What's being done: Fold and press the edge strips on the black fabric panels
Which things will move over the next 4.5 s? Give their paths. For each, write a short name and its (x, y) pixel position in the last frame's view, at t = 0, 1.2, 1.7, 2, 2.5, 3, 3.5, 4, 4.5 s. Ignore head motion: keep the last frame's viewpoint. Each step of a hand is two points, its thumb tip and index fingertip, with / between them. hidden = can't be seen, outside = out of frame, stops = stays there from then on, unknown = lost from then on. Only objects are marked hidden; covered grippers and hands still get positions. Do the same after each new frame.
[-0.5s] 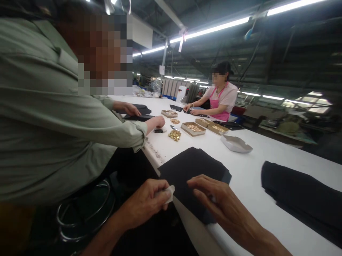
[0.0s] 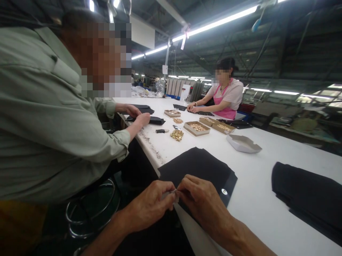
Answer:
white backing paper strip: (172, 194) hidden hidden (178, 197) (182, 186) (215, 222) (218, 205) (155, 207) (154, 209)
left hand: (178, 194)/(174, 207) (182, 200)/(176, 209) (181, 198)/(172, 206) (181, 190)/(177, 202) (191, 182)/(185, 193) (217, 219)/(219, 230) (216, 205)/(219, 214) (217, 207)/(221, 214) (216, 207)/(219, 211)
right hand: (181, 191)/(181, 199) (189, 196)/(189, 204) (186, 196)/(188, 207) (185, 191)/(184, 200) (204, 182)/(201, 187) (231, 191)/(229, 199) (229, 191)/(227, 200) (227, 191)/(222, 197) (229, 194)/(223, 195)

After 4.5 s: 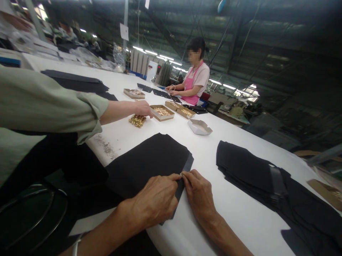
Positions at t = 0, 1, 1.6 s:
right hand: (185, 176)/(180, 177) (188, 181)/(180, 176) (190, 185)/(180, 174)

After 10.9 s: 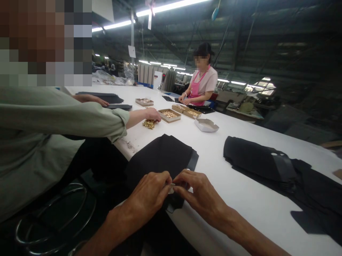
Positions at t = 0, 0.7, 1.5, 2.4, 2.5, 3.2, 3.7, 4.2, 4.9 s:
white backing paper strip: (171, 189) (170, 190) (146, 187) (152, 192) (152, 192) (155, 202) (139, 193) (147, 203) (152, 215)
left hand: (171, 183)/(172, 188) (174, 183)/(171, 191) (149, 181)/(148, 187) (155, 185)/(153, 191) (155, 186)/(153, 192) (156, 193)/(155, 203) (140, 186)/(142, 193) (148, 197)/(147, 205) (152, 208)/(152, 216)
right hand: (175, 186)/(174, 187) (177, 185)/(177, 193) (183, 232)/(174, 228) (184, 222)/(176, 235) (185, 212)/(177, 222) (166, 197)/(170, 207) (165, 206)/(164, 214) (161, 201)/(155, 199) (161, 212)/(150, 208)

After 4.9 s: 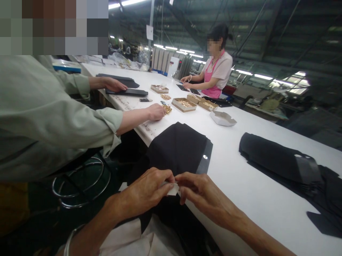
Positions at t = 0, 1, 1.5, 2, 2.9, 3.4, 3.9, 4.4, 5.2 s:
white backing paper strip: (173, 189) (176, 188) (179, 194) (180, 182) (182, 168) (198, 187) (151, 172) stops
left hand: (173, 183)/(172, 190) (176, 184)/(174, 194) (178, 189)/(178, 192) (181, 177)/(180, 187) (188, 162)/(184, 169) (197, 180)/(195, 187) (203, 169)/(206, 173) (201, 170)/(203, 176) (201, 171)/(203, 176)
right hand: (181, 188)/(170, 183) (181, 188)/(178, 190) (184, 191)/(185, 198) (186, 181)/(185, 191) (190, 163)/(186, 168) (213, 153)/(211, 163) (210, 155)/(209, 164) (209, 157)/(205, 162) (209, 158)/(206, 158)

